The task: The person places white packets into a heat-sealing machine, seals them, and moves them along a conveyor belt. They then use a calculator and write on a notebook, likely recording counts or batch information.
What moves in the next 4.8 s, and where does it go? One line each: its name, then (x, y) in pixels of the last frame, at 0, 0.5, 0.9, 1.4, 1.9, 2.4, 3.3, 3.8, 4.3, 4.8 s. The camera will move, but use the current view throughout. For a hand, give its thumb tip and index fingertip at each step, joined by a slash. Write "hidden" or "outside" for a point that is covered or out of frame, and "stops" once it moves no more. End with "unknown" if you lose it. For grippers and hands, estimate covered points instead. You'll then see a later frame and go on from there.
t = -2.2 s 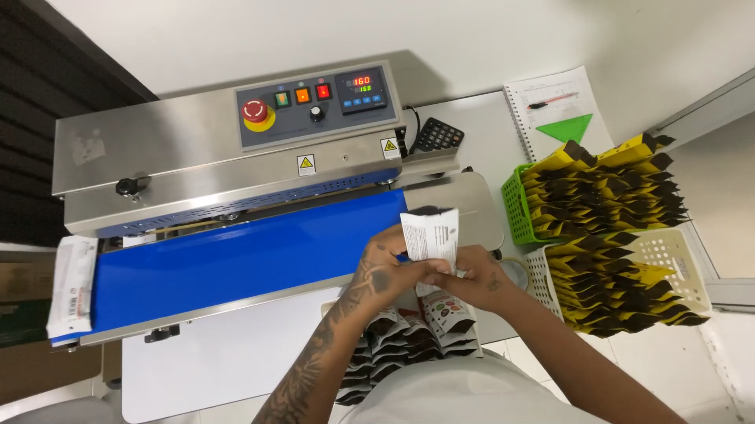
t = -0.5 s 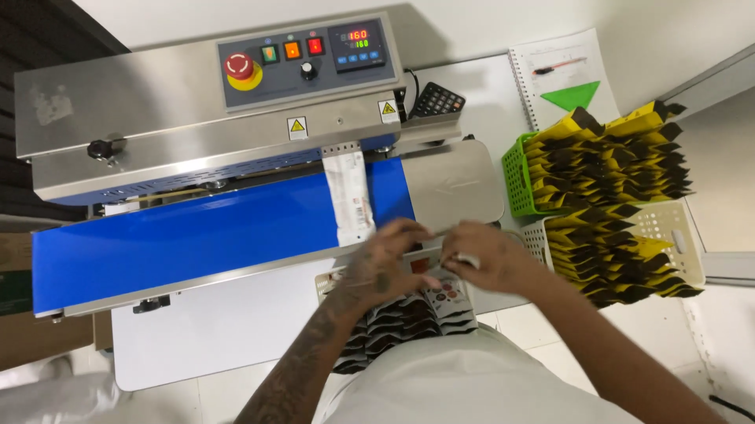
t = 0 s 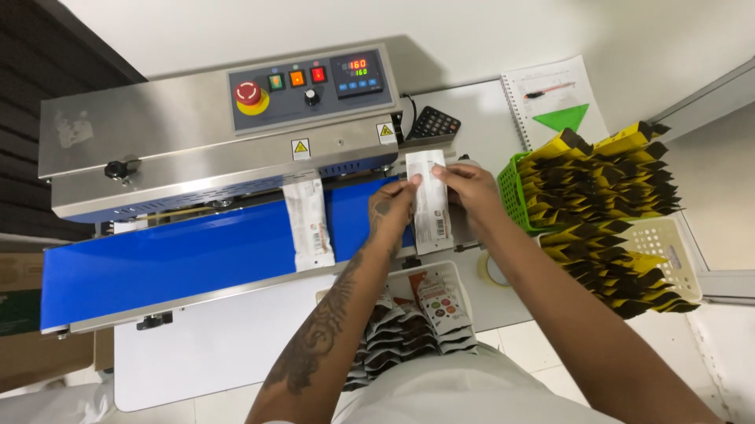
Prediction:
white packet: (429, 200) (394, 198) (148, 249) stops
white packet: (442, 306) (442, 306) (439, 308) (435, 212) (412, 196) (108, 256) stops
white packet: hidden hidden hidden hidden hidden (406, 299) (437, 205) (422, 202) (396, 205) (262, 230)
left hand: (419, 181)/(417, 183) (379, 177)/(376, 182) (356, 219)/(358, 215) (437, 212)/(434, 218) (391, 174)/(389, 179) (387, 225)/(388, 228) (453, 217)/(439, 204) (414, 178)/(410, 182) (377, 178)/(375, 182) (384, 235)/(387, 239)
right hand: (432, 167)/(436, 169) (418, 174)/(423, 172) (462, 330)/(454, 320) (438, 193)/(441, 191) (421, 162)/(425, 165) (416, 308)/(423, 307) (431, 235)/(435, 248) (429, 168)/(430, 174) (431, 225)/(431, 222) (468, 310)/(470, 310)

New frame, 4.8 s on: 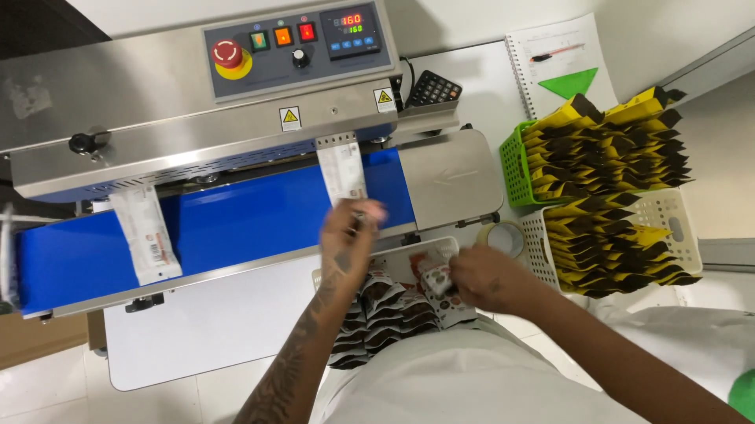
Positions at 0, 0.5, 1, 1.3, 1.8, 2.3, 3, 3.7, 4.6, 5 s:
white packet: (436, 278) (437, 186) (404, 167) (382, 179) (90, 237) stops
white packet: hidden (441, 291) (441, 291) (441, 291) (434, 278) (441, 246) (404, 167) (257, 193) stops
white packet: hidden hidden hidden hidden hidden hidden hidden (442, 280) (448, 195) (407, 189)
left hand: (379, 211)/(382, 215) (437, 182)/(429, 206) (384, 147)/(381, 152) (355, 154)/(357, 154) (371, 220)/(375, 216) (458, 240)/(444, 252) (380, 145)/(381, 150) (391, 226)/(398, 223) (422, 184)/(422, 180) (392, 171)/(395, 164)
right hand: (464, 286)/(466, 285) (441, 170)/(443, 176) (423, 136)/(423, 136) (439, 282)/(434, 272) (447, 322)/(449, 309) (445, 225)/(449, 217) (426, 150)/(427, 150) (462, 295)/(464, 294) (446, 193)/(447, 204) (432, 180)/(424, 183)

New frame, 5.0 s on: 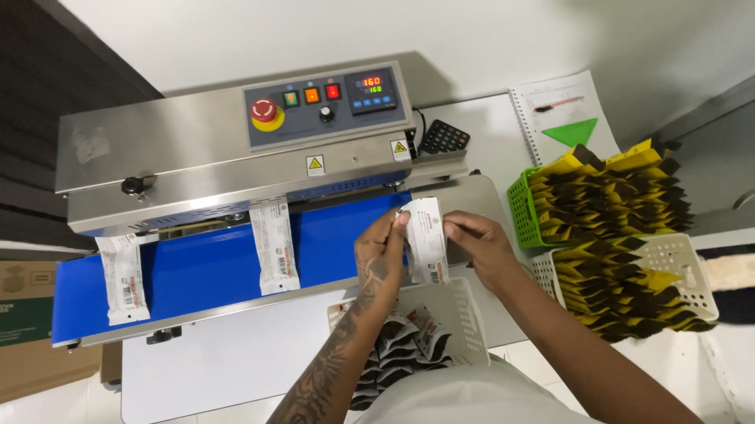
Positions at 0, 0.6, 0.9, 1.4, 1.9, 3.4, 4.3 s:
white packet: (426, 240) (434, 208) (415, 215) (364, 207) stops
white packet: hidden (383, 263) (378, 273) (423, 221) (439, 207) (98, 303) (98, 303)
white packet: hidden hidden hidden hidden hidden (437, 217) (199, 280)
left hand: (406, 215)/(409, 209) (367, 251)/(377, 257) (369, 269)/(374, 260) (414, 210)/(417, 213) (414, 187)/(415, 190) (424, 188)/(424, 194) (437, 343)/(431, 290)
right hand: (443, 223)/(436, 227) (439, 177)/(438, 178) (422, 181)/(424, 183) (433, 222)/(431, 224) (431, 177)/(436, 181) (442, 180)/(443, 185) (446, 331)/(447, 330)

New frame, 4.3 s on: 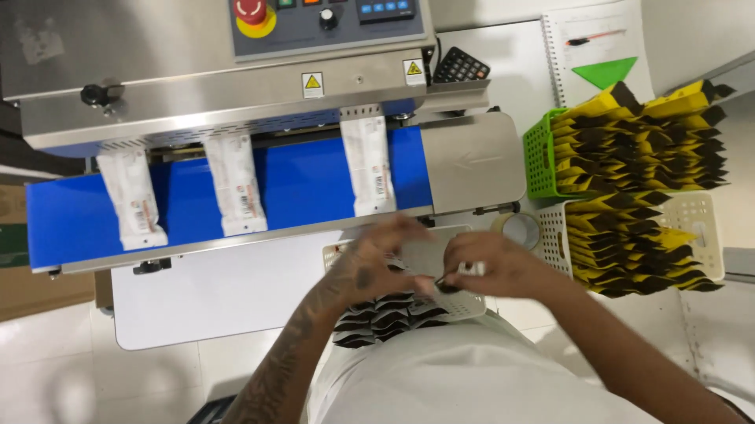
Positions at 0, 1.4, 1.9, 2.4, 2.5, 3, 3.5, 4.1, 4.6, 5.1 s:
white packet: (458, 273) (325, 173) stops
white packet: hidden (389, 275) (444, 267) (609, 183) (640, 175) (597, 140) (518, 137) (437, 147) (40, 204) (40, 204)
white packet: hidden hidden hidden hidden hidden hidden hidden hidden (397, 274) (448, 157)
left hand: (437, 290)/(434, 236) (356, 177)/(358, 174) (433, 253)/(419, 222) (492, 199)/(462, 195) (497, 198)/(471, 197) (496, 181)/(470, 165) (451, 141)/(440, 171) (408, 121)/(404, 127) (372, 175)/(380, 177) (437, 129)/(434, 135)
right hand: (445, 278)/(446, 278) (397, 274)/(397, 265) (432, 233)/(426, 228) (458, 221)/(456, 221) (455, 224)/(456, 223) (446, 214)/(444, 203) (448, 181)/(447, 184) (447, 115)/(449, 114) (408, 266)/(404, 266) (461, 119)/(462, 124)

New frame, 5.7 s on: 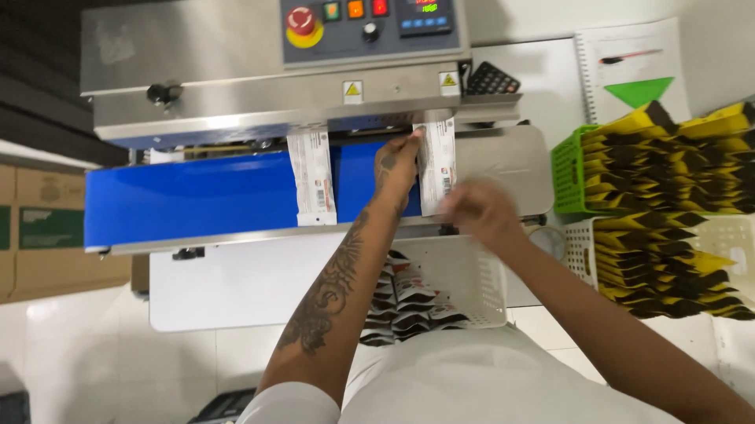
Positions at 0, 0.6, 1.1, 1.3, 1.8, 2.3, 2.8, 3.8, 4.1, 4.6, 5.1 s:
white packet: (436, 165) (328, 174) (328, 174) (328, 174) (328, 174) (328, 174) (328, 174) (328, 174) (328, 174) hidden hidden
white packet: hidden (465, 212) (480, 157) (460, 160) (234, 180) stops
white packet: hidden hidden hidden hidden (409, 287) (480, 177) (456, 159) (363, 167) stops
white packet: hidden hidden hidden hidden hidden hidden hidden (491, 187) (489, 160) (439, 164) (258, 131)
left hand: (419, 131)/(416, 138) (448, 221)/(450, 218) (460, 132)/(461, 140) (440, 132)/(443, 144) (386, 159)/(385, 161) (477, 148)/(473, 148) (433, 126)/(434, 131) (485, 213)/(469, 218) (475, 135)/(471, 135) (425, 129)/(423, 132) (473, 277)/(467, 251)
right hand: (444, 208)/(441, 202) (467, 213)/(475, 205) (482, 125)/(485, 130) (480, 132)/(479, 133) (422, 292)/(416, 290) (490, 147)/(492, 153) (478, 125)/(480, 128) (486, 198)/(494, 189) (486, 129)/(492, 132) (451, 200)/(458, 183) (476, 273)/(474, 266)

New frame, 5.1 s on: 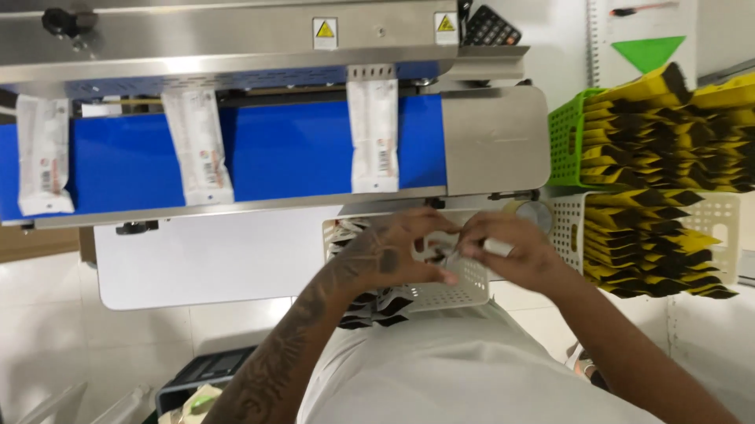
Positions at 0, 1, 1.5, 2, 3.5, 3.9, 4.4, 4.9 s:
white packet: (446, 250) (493, 120) (449, 126) (237, 127) stops
white packet: hidden (449, 162) (436, 185) (505, 124) (361, 123) stops
white packet: hidden hidden hidden hidden (425, 248) (484, 176) (471, 185) (479, 186)
left hand: (458, 260)/(452, 230) (396, 165)/(404, 179) (378, 180)/(376, 212) (470, 101)/(463, 108) (410, 276)/(416, 222) (501, 196)/(481, 184) (505, 218)/(481, 184) (535, 227)/(496, 185)
right hand: (460, 254)/(459, 246) (489, 91)/(488, 90) (449, 86)/(446, 94) (488, 99)/(483, 107) (433, 248)/(433, 233) (455, 231)/(453, 200) (458, 232)/(466, 197) (468, 225)/(458, 214)

